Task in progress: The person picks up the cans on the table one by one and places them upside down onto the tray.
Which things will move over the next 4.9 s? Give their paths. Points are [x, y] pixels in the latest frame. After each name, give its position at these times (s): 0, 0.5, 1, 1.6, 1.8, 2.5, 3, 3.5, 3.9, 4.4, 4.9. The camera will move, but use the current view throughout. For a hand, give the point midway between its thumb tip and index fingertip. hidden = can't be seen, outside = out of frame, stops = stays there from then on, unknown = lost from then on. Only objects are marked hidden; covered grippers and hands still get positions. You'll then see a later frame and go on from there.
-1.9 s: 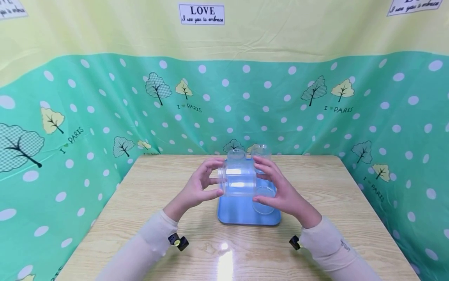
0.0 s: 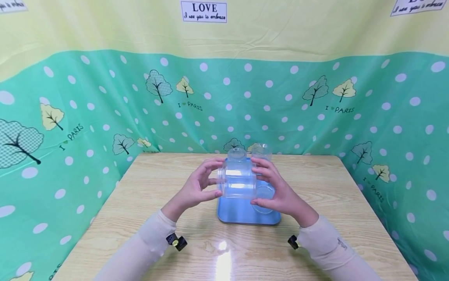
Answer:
clear plastic can: [237, 179] [236, 179] [236, 179] [236, 180] [236, 181] [236, 180] [236, 182] [235, 183] [235, 185] [235, 189] [235, 192]
left hand: [220, 180] [219, 180] [216, 180] [213, 182] [211, 182] [208, 184] [209, 185] [209, 185] stops
right hand: [249, 188] [250, 189] [249, 188] [248, 189] [247, 189] [246, 186] [243, 186] [238, 185] [235, 187] [231, 189] [230, 193]

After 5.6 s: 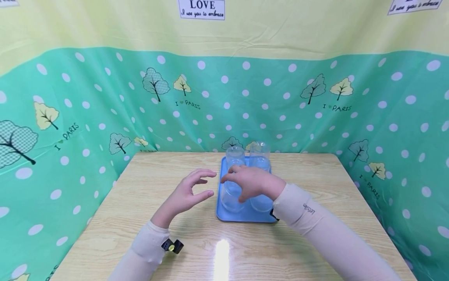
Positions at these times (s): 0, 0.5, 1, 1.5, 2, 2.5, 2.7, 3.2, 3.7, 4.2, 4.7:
left hand: [211, 186] [212, 189] [212, 193] [213, 196] stops

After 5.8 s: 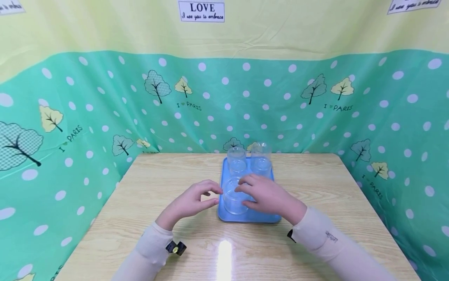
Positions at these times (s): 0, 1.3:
right hand: [237, 199] [247, 197]

